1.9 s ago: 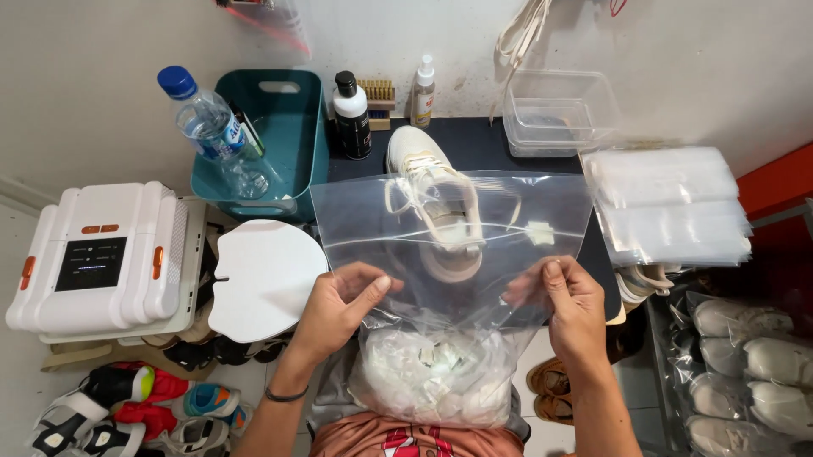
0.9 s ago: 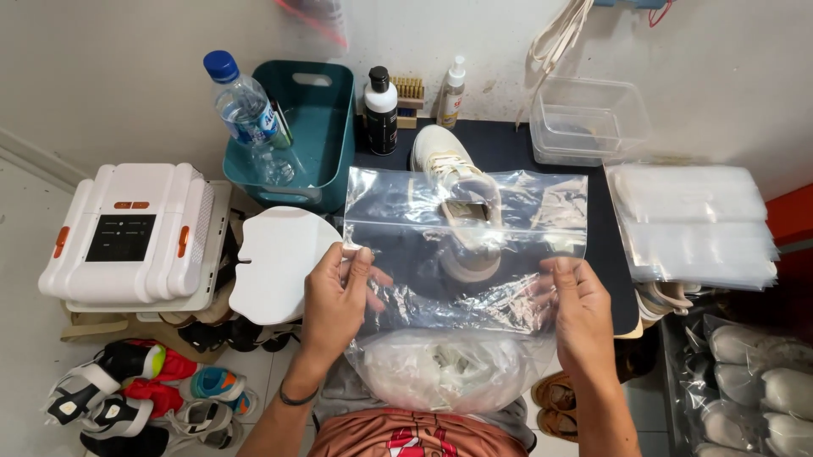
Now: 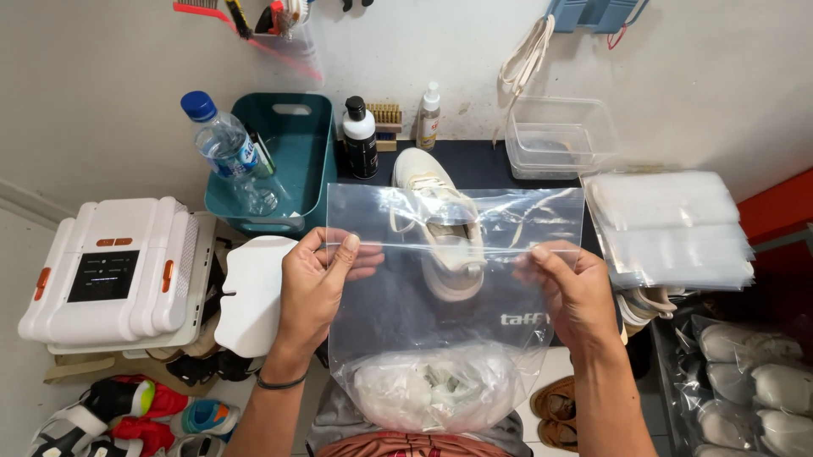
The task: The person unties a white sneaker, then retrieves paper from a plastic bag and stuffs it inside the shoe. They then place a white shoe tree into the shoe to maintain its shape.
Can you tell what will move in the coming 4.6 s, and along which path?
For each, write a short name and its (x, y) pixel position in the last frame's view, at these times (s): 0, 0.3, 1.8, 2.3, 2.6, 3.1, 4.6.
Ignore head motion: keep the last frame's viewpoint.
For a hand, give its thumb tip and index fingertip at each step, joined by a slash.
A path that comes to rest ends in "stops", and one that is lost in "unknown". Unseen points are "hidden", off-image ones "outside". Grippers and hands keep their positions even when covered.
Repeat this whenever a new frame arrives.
clear zip bag containing a white shoe: (447, 311) (446, 311) (453, 313) (448, 319) (448, 320) (445, 321) (439, 328)
left hand: (353, 236)/(356, 238) (353, 235)/(356, 239) (522, 255)/(510, 253) (517, 258)/(503, 259) (502, 257)/(489, 257) (486, 259)/(475, 261) (410, 257)/(403, 269)
right hand: (540, 248)/(533, 254) (528, 246)/(522, 253) (523, 247)/(518, 255) (521, 250)/(519, 260) (520, 252)/(518, 261) (521, 249)/(520, 260) (530, 255)/(531, 262)

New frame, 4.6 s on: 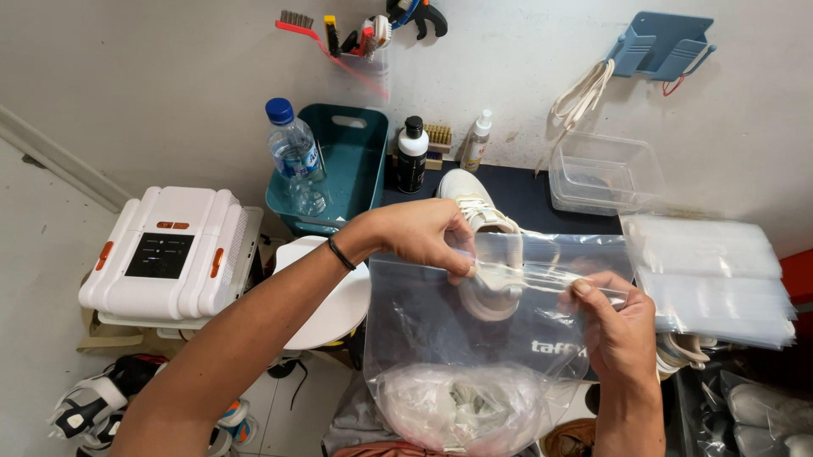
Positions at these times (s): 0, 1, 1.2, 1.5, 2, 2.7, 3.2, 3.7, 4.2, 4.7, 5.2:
clear zip bag containing a white shoe: (483, 343) (484, 345) (487, 340) (491, 341) (489, 344) (493, 337) (492, 342) (495, 339) (500, 337) (504, 327) (500, 333)
left hand: (465, 270)/(456, 280) (396, 270)/(394, 275) (392, 269)/(385, 274) (391, 269)/(387, 273) (427, 266)/(427, 271) (467, 271)/(435, 260) (479, 287)/(459, 279) (482, 290)/(457, 274) (455, 268)/(439, 259) (448, 265)/(437, 259) (447, 261)/(436, 256)
right hand: (577, 283)/(577, 290) (593, 290)/(594, 292) (594, 287)/(590, 296) (598, 287)/(592, 297) (607, 297)/(603, 301) (593, 287)/(606, 296) (510, 301)/(506, 295) (521, 299)/(527, 300) (559, 294)/(560, 295) (590, 297)/(623, 239) (587, 291)/(645, 228)

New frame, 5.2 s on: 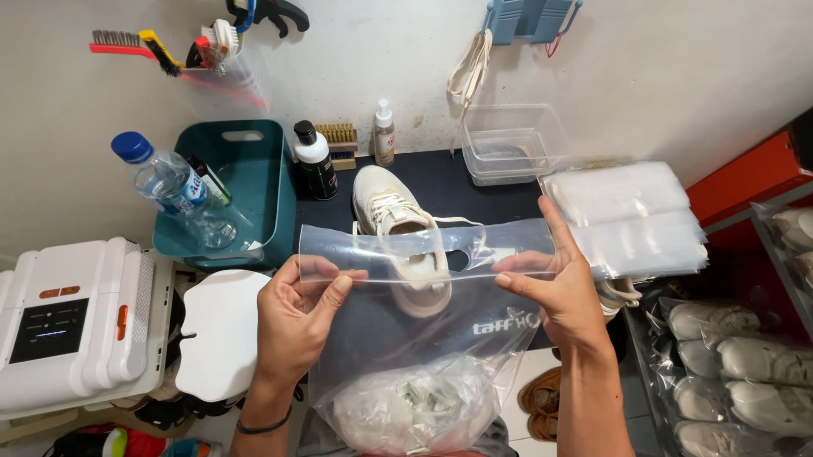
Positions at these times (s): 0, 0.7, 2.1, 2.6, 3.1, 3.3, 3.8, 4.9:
clear zip bag containing a white shoe: (417, 340) (423, 341) (415, 338) (419, 341) (431, 326) (431, 324) (432, 339) (445, 439)
left hand: (347, 279)/(336, 276) (459, 287)/(445, 266) (438, 285)/(428, 271) (411, 292)/(408, 275) (322, 313)/(293, 290) (328, 344)/(320, 359) (326, 381)/(341, 347) (371, 416)/(370, 413)
right hand: (496, 277)/(544, 199) (488, 282)/(547, 195) (533, 269)/(577, 228) (548, 267)/(575, 233) (510, 305)/(493, 317) (506, 306)/(495, 339) (506, 336)/(491, 341) (451, 396)/(442, 389)

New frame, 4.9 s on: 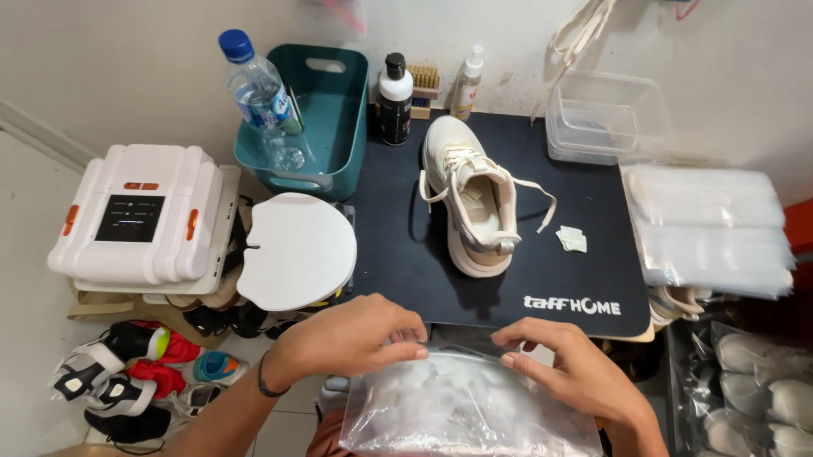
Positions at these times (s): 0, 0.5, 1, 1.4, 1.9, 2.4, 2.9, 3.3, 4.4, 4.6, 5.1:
clear zip bag containing a white shoe: (464, 406) (442, 369) stops
white sneaker: (469, 194) (469, 194) (511, 194) (521, 178) (485, 182) stops
white cardboard shoe tree insert: (297, 251) (297, 251) (297, 251) (297, 251) (297, 251) (297, 251) (297, 251) (299, 242) (303, 237) (302, 237) (294, 232)
left hand: (426, 353)/(420, 352) (421, 201)/(421, 172) (468, 143)/(458, 147) (461, 141)/(448, 152) (463, 143)/(459, 153) (316, 235)/(306, 221) (327, 301)/(262, 238) (321, 300)/(276, 247) (333, 312)/(283, 232) (337, 295)/(292, 230) (304, 286)/(281, 228)
right hand: (502, 356)/(492, 348) (498, 262)/(506, 213) (539, 225)/(549, 142) (542, 190)/(574, 102) (513, 224)/(540, 177) (448, 212)/(450, 219) (316, 245)/(323, 196) (317, 244)/(326, 198) (325, 201)/(340, 209) (326, 196)/(341, 207) (341, 186)/(321, 213)

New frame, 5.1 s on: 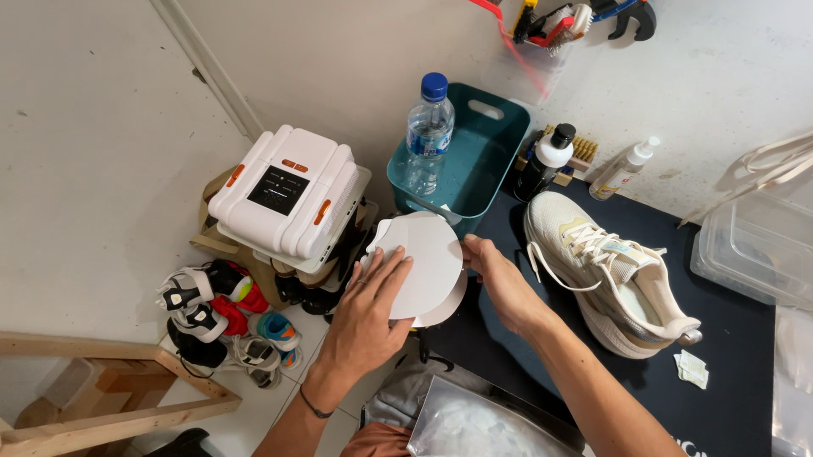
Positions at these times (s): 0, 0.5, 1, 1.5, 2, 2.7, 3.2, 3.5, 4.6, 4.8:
white cardboard shoe tree insert: (414, 264) (461, 244) (757, 171) (792, 158) (775, 159) outside (713, 190) (729, 181) (739, 177) (744, 180)
left hand: (405, 316)/(407, 259) (434, 266)/(444, 252) (681, 143)/(634, 132) (755, 135)/(769, 131) (763, 127)/(779, 119) (761, 83)/(756, 88) (728, 143)/(719, 141) (776, 121)/(763, 133) (784, 118)/(778, 127) (785, 125)/(784, 131)
right hand: (474, 239)/(444, 256) (547, 227)/(535, 192) (798, 207)/(811, 205) outside outside outside (774, 148)/(764, 147) (772, 145)/(766, 142) (778, 136)/(776, 142) (786, 134)/(779, 144)

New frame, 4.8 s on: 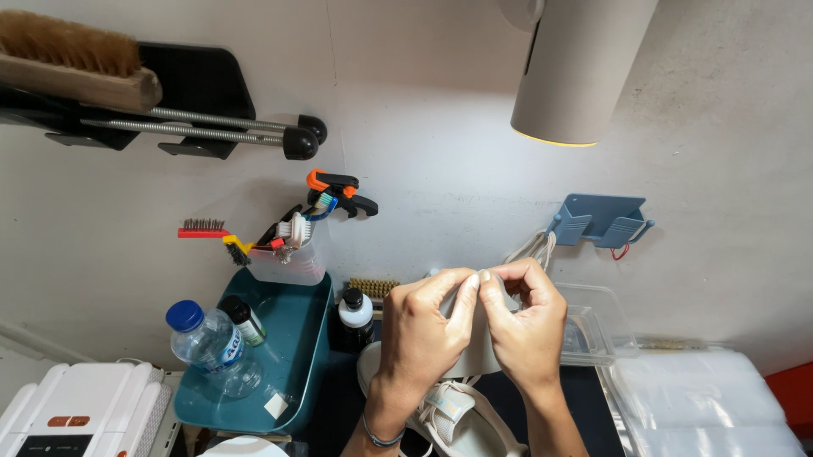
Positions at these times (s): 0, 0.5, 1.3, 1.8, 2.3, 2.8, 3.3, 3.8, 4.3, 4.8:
white cardboard shoe tree insert: (473, 328) (473, 326) (465, 321) (468, 315) (468, 314) (466, 308) (464, 308) (457, 309) (467, 293) (467, 294)
left hand: (472, 282)/(477, 282) (468, 280)/(473, 281) (459, 285)/(465, 290) (455, 284)/(467, 282) (455, 284)/(466, 280) (452, 281)/(463, 281) (451, 281)/(460, 281) (444, 282)/(453, 282) (452, 282)/(452, 293) (444, 284)/(444, 297)
right hand: (488, 275)/(487, 283) (483, 281)/(487, 281) (483, 283)/(484, 280) (475, 281)/(482, 277) (475, 285)/(485, 279) (472, 288)/(482, 283) (469, 293)/(479, 281) (459, 298)/(464, 279) (465, 280)/(481, 272) (461, 282)/(475, 272)

